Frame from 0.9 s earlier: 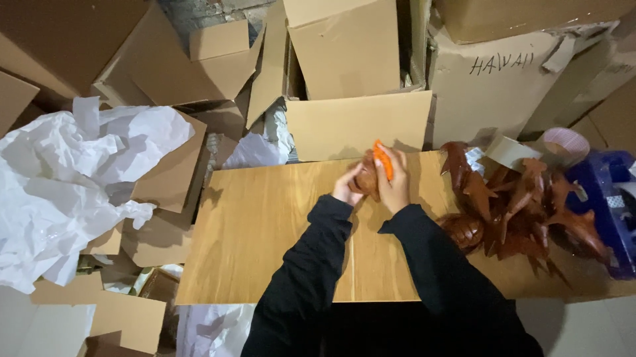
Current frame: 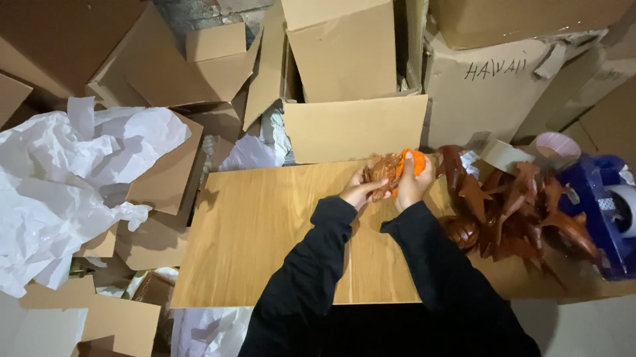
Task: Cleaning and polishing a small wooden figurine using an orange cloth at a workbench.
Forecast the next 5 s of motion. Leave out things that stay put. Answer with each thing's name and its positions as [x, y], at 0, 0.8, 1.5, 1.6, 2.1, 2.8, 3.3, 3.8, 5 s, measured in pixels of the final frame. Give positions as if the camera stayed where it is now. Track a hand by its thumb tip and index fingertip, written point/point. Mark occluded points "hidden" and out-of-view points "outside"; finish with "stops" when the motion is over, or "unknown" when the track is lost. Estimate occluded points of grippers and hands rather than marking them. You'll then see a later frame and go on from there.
small wooden turtle figurine: [382, 173] [376, 162] [359, 151] [359, 152] [361, 183] [355, 190] [349, 173] [358, 166] [378, 173]
orange cloth: [412, 163] [399, 160] [389, 164] [403, 158] [377, 168] [371, 173] [374, 173] [399, 163] [408, 165]
left hand: [391, 181]/[379, 166] [385, 177]/[373, 151] [365, 161]/[346, 147] [357, 156]/[343, 150] [367, 168]/[367, 166] [362, 173]/[365, 169] [344, 154]/[345, 154] [372, 174]/[358, 149] [379, 178]/[377, 164]
right hand: [407, 150]/[420, 152] [396, 154]/[402, 142] [394, 157]/[398, 148] [408, 152]/[415, 141] [372, 171]/[368, 156] [366, 175]/[365, 161] [368, 173]/[369, 159] [399, 158]/[405, 145] [414, 148]/[412, 151]

